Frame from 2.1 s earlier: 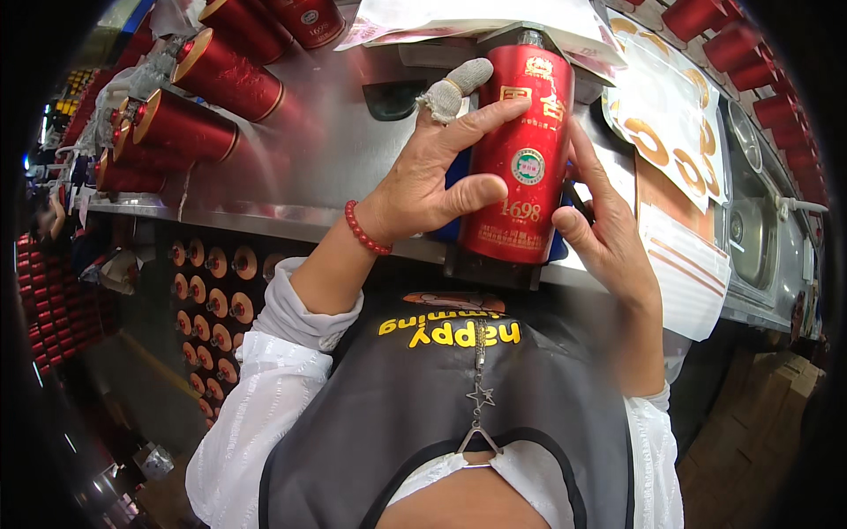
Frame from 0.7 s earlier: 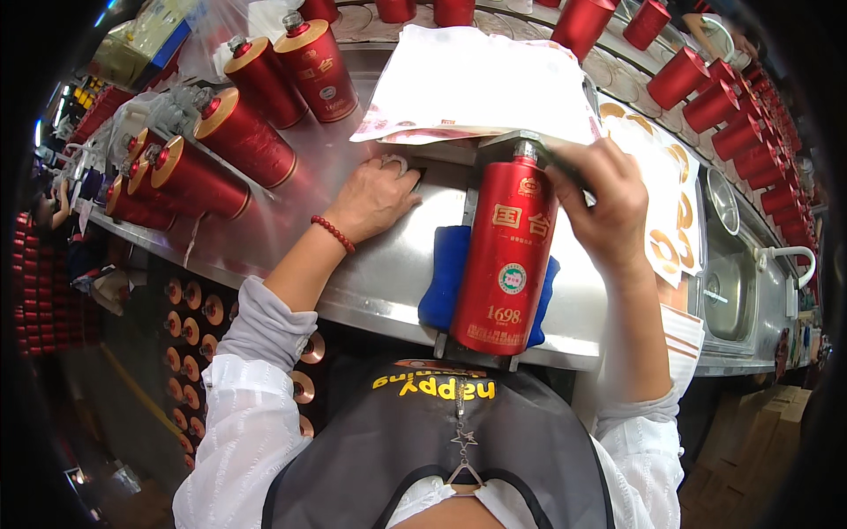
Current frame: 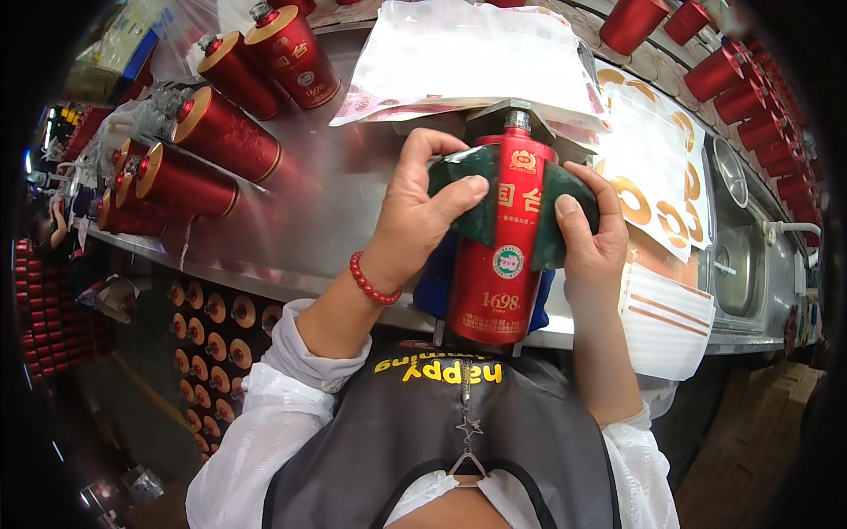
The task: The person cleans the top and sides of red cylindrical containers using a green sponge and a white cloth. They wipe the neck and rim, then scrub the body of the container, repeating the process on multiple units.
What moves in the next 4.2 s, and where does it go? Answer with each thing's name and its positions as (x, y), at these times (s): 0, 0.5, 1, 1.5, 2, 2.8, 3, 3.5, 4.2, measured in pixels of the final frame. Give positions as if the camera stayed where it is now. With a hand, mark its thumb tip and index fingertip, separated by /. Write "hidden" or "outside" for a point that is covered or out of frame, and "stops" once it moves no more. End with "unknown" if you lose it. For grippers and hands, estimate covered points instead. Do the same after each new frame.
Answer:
dark green scraper: (466, 189) (476, 299) (429, 278) (472, 198) (428, 216) (402, 234) stops
dark green scraper: (561, 216) (542, 290) (563, 296) (549, 216) (567, 111) (608, 239) (613, 270) (619, 339) (558, 334)
thin gold strip: hidden hidden hidden hidden hidden (672, 327) (669, 327) (621, 327) (493, 321)
left hand: (481, 183)/(463, 153) (476, 268)/(464, 233) (453, 258)/(439, 227) (485, 187)/(477, 159) (436, 205)/(431, 181) (390, 206)/(381, 187) (390, 209)/(379, 188) (521, 377)/(522, 337) (461, 310)/(450, 309)
right hand: (563, 199)/(568, 169) (557, 277)/(566, 241) (558, 285)/(567, 252) (548, 200)/(553, 172) (551, 134)/(549, 114) (653, 332)/(650, 317) (649, 327)/(652, 314) (578, 360)/(586, 357) (516, 323)/(539, 324)

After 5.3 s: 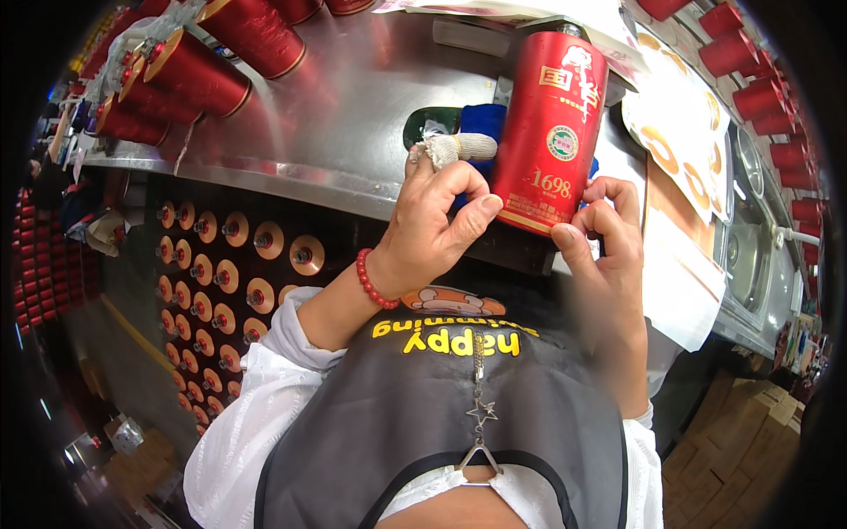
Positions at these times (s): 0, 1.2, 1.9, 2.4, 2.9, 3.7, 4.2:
thin gold strip: (525, 222) (526, 223) (526, 224) (529, 223) (530, 220) (545, 229) (550, 235)
left hand: (498, 205)/(477, 205) (493, 202)/(477, 205) (493, 204)/(476, 205) (496, 206)/(483, 204) (487, 197)/(475, 193) (504, 284)/(518, 235) (496, 243)/(518, 255)
right hand: (549, 227)/(578, 233) (551, 230)/(579, 238) (550, 230)/(580, 238) (554, 230)/(585, 239) (558, 230)/(589, 238) (571, 235)/(582, 240) (570, 247)/(592, 251)

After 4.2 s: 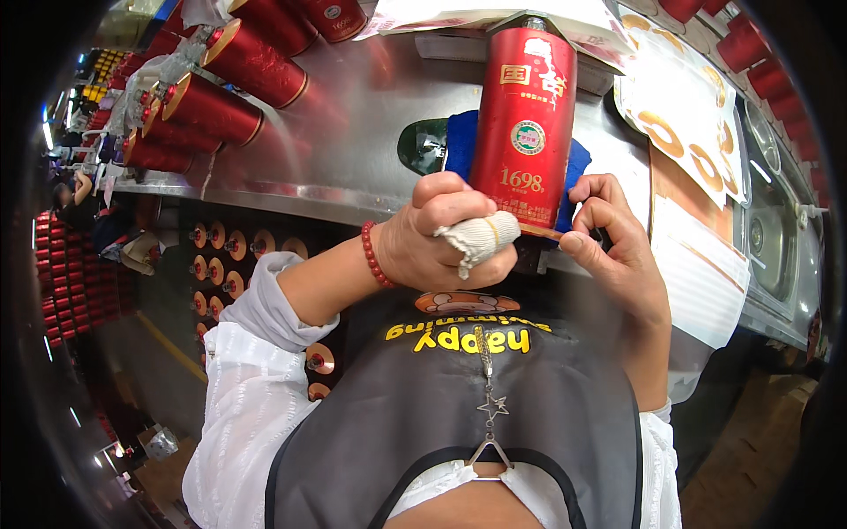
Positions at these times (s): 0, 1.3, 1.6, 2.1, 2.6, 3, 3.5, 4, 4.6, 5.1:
thin gold strip: (537, 231) (538, 228) (541, 228) (536, 227) (542, 226) (533, 225) (531, 224) (529, 226) (524, 224) (512, 220)
left hand: (487, 245)/(505, 254) (492, 236)/(514, 245) (487, 234)/(505, 250) (482, 233)/(502, 252) (489, 238)/(509, 252) (483, 238)/(499, 253) (481, 237)/(501, 250) (503, 237)/(516, 226) (499, 217)/(488, 147) (504, 227)/(504, 132)
right hand: (557, 242)/(585, 244) (564, 235)/(589, 239) (564, 235)/(588, 238) (563, 235)/(587, 238) (564, 236)/(586, 238) (561, 236)/(581, 238) (556, 233)/(576, 237) (552, 241)/(567, 231) (537, 239)/(561, 231) (540, 237)/(562, 232)

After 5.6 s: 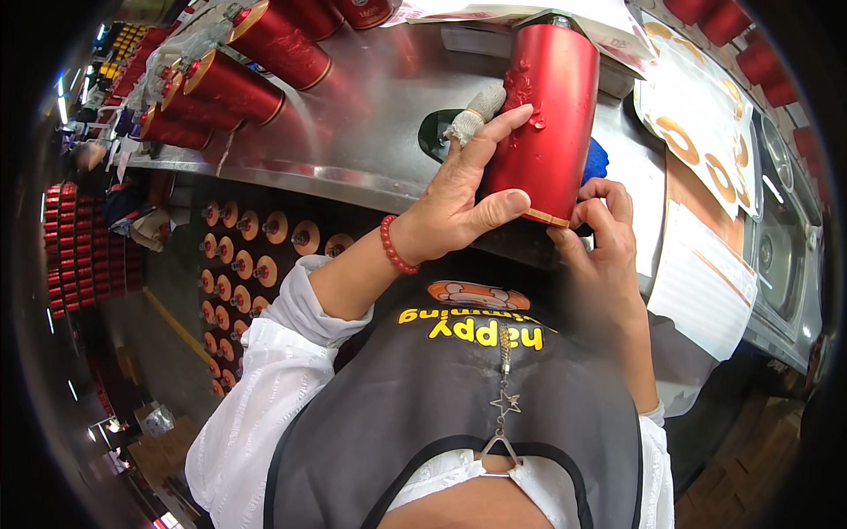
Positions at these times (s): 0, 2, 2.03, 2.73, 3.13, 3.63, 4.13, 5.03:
left hand: (525, 206)/(520, 112) (511, 213)/(513, 127) (510, 215)/(510, 126) (493, 208)/(505, 156) (531, 235)/(565, 243) (529, 199)/(531, 118) (551, 215)/(578, 119) (507, 237)/(539, 237)

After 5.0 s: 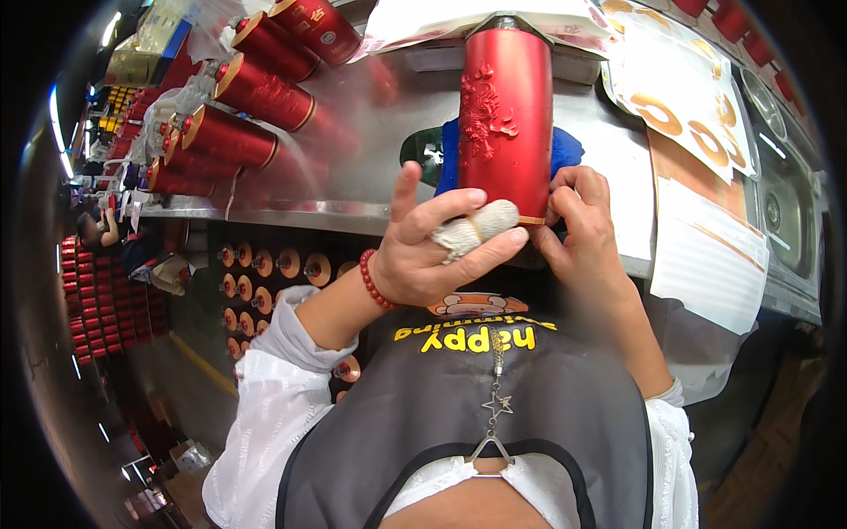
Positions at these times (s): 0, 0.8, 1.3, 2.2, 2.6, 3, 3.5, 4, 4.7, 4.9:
thin gold strip: (529, 221) (496, 216) (516, 219) (518, 220) (519, 220) (519, 220) (502, 217) (517, 218) stops
left hand: (488, 242)/(516, 237) (497, 231)/(483, 172) (490, 229)/(501, 217) (485, 225)/(504, 216) (488, 227)/(506, 220) (490, 230)/(500, 219) (482, 224)/(479, 170) (502, 207)/(487, 151) (503, 211)/(485, 134) (503, 214)/(487, 133)
right hand: (540, 223)/(559, 221) (561, 206)/(558, 183) stops

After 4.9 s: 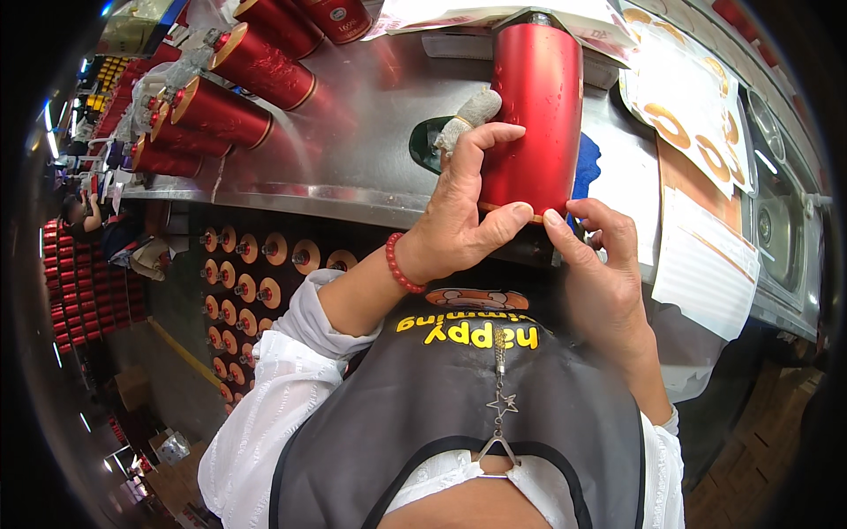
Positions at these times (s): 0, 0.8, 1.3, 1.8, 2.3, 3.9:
red bottle with gold shoulder: (533, 119) (533, 124) (532, 122) (558, 121) (414, 83) (288, 63)
dark green scraper: (578, 230) (598, 234) (610, 237) hidden hidden hidden
left hand: (524, 212)/(514, 128) (514, 253)/(535, 242) (478, 233)/(505, 231) (542, 23)/(552, 41) (282, 9)/outside (357, 102)/(320, 54)
right hand: (579, 259)/(545, 216) (583, 250)/(568, 198) (599, 234)/(605, 189) (556, 215)/(592, 148) (531, 195)/(527, 137) outside

